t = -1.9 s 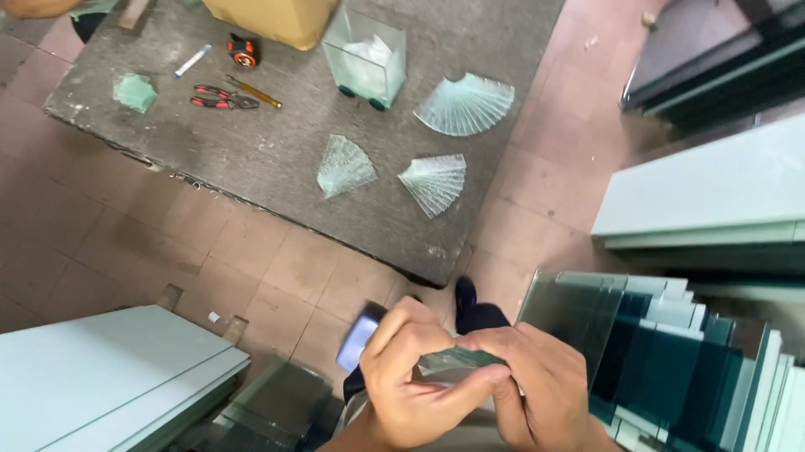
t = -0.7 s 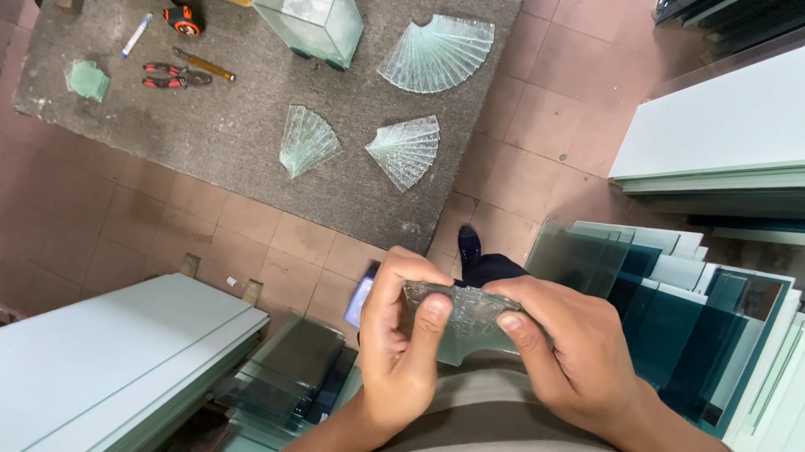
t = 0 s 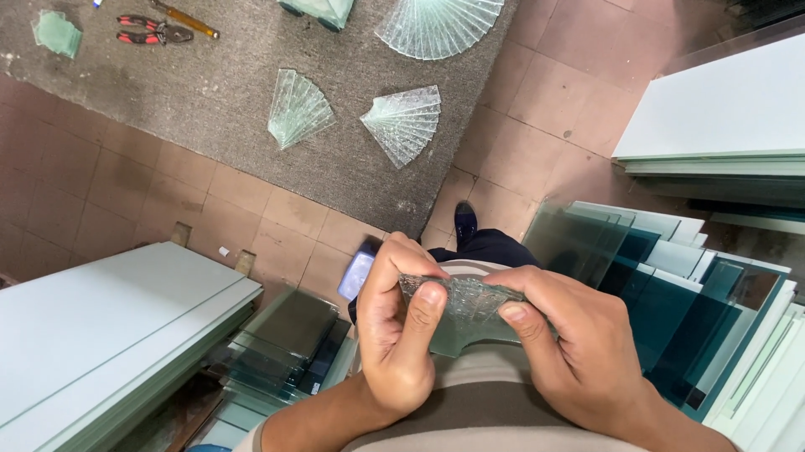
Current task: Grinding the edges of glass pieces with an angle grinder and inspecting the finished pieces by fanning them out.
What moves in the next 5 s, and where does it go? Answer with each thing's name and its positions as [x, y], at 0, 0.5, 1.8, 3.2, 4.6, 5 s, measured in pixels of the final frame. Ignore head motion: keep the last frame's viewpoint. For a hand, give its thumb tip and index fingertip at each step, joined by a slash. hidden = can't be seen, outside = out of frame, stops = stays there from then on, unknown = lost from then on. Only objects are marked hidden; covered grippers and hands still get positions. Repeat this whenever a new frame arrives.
fan-shaped stack of textured glass strips: [465, 311] [463, 314] [486, 341] [672, 72] outside outside
left hand: [436, 286]/[442, 284] [432, 289]/[439, 281] [466, 359]/[451, 330] outside outside outside
right hand: [506, 308]/[488, 293] [503, 306]/[489, 288] [492, 404]/[473, 343] [651, 118]/[669, 24] outside outside

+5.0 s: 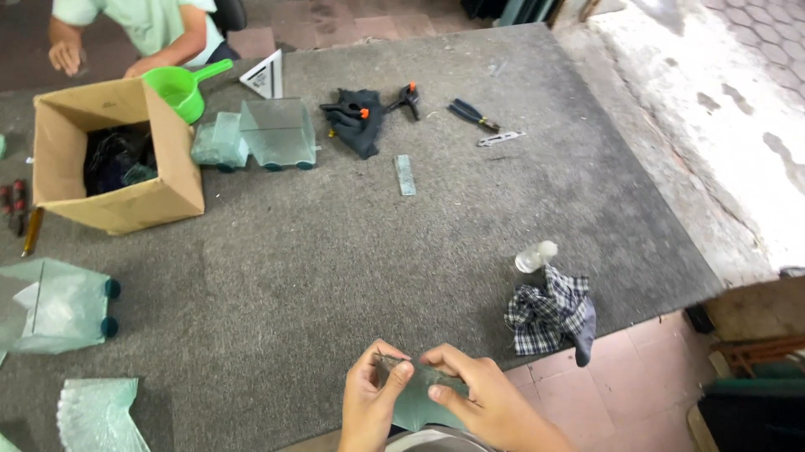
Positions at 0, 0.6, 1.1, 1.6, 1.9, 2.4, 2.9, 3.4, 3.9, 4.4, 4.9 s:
fan-shaped stack of textured glass strips: [421, 395] [403, 341] [396, 352] [391, 361] [385, 360] [377, 354] [377, 354] [377, 354] [377, 354] [383, 357] [406, 335]
clear rectangular glass strips: [405, 175] [405, 175] [396, 183] [425, 156] [445, 169] [404, 250] [418, 290] [470, 318] hidden hidden hidden
left hand: [410, 368]/[407, 369] [386, 334]/[382, 332] [354, 364]/[347, 368] [361, 334]/[361, 337] [356, 327]/[357, 333] [398, 267]/[397, 246] [422, 294]/[418, 268] [460, 319]/[457, 303] [368, 370]/[345, 360] [359, 347]/[359, 350] [369, 329]/[374, 338]
right hand: [436, 394]/[423, 367] [415, 260]/[408, 260] [396, 210]/[412, 197] [428, 194]/[425, 178] [473, 195]/[445, 185] [440, 287]/[442, 232] [462, 331]/[463, 288] [486, 350]/[489, 327] outside [512, 433]/[516, 432] [468, 329]/[458, 315]

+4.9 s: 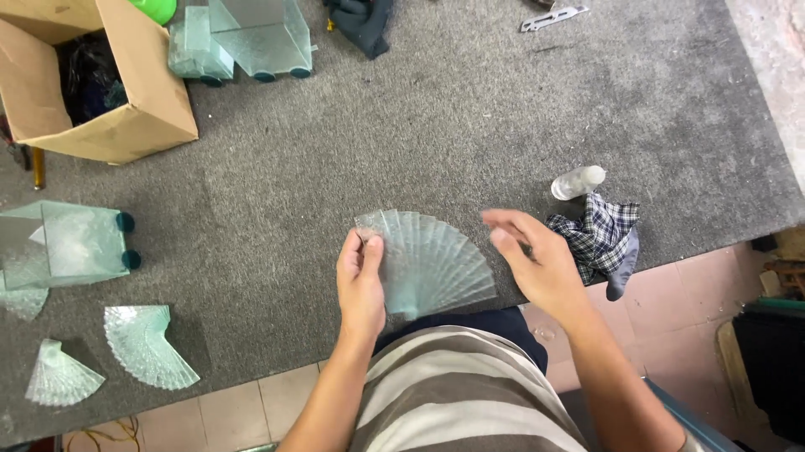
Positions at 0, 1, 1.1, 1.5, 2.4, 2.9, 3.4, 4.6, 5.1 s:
fan-shaped stack of textured glass strips: [424, 264] [481, 404] [461, 404] [424, 385] [441, 424] outside outside [507, 365] [492, 367]
left hand: [377, 240]/[383, 251] [420, 292]/[430, 275] [400, 284]/[411, 266] [348, 276]/[358, 252] [317, 265]/[333, 250] [303, 286]/[317, 257] [305, 274]/[317, 242] [356, 240]/[378, 220] [376, 259]/[393, 230]
right hand: [495, 237]/[482, 220] [531, 267]/[489, 262] [569, 258]/[513, 253] [612, 308]/[543, 292] [578, 351]/[560, 300] [594, 365]/[568, 320] [591, 354]/[565, 309] [542, 360]/[515, 318] [535, 370]/[514, 342]

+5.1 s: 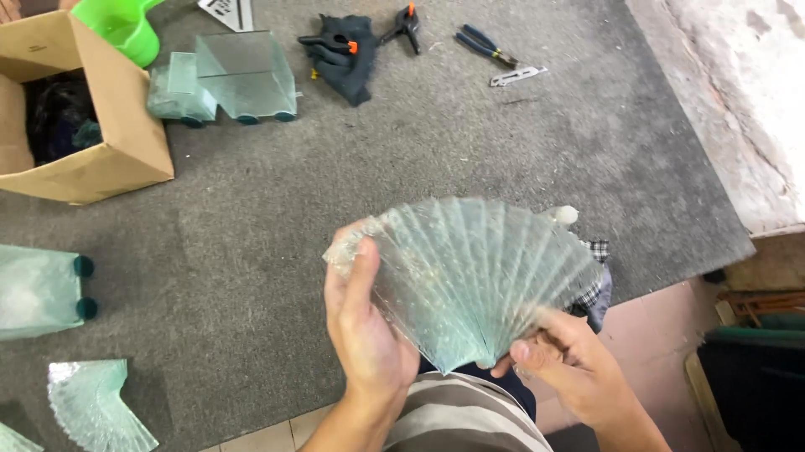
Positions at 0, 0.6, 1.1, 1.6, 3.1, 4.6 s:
fan-shaped stack of textured glass strips: [465, 276] [460, 277] [450, 296] [458, 329] [464, 325] [458, 351]
left hand: [368, 248]/[380, 226] [364, 236]/[376, 220] [391, 269]/[401, 244] [446, 335]/[453, 305] [495, 376]/[432, 356] [409, 325]/[414, 307]
right hand: [514, 349]/[493, 330] [514, 337]/[488, 312] [590, 280]/[579, 228] [487, 322]/[484, 303] [490, 358]/[480, 345] [496, 330]/[480, 307]

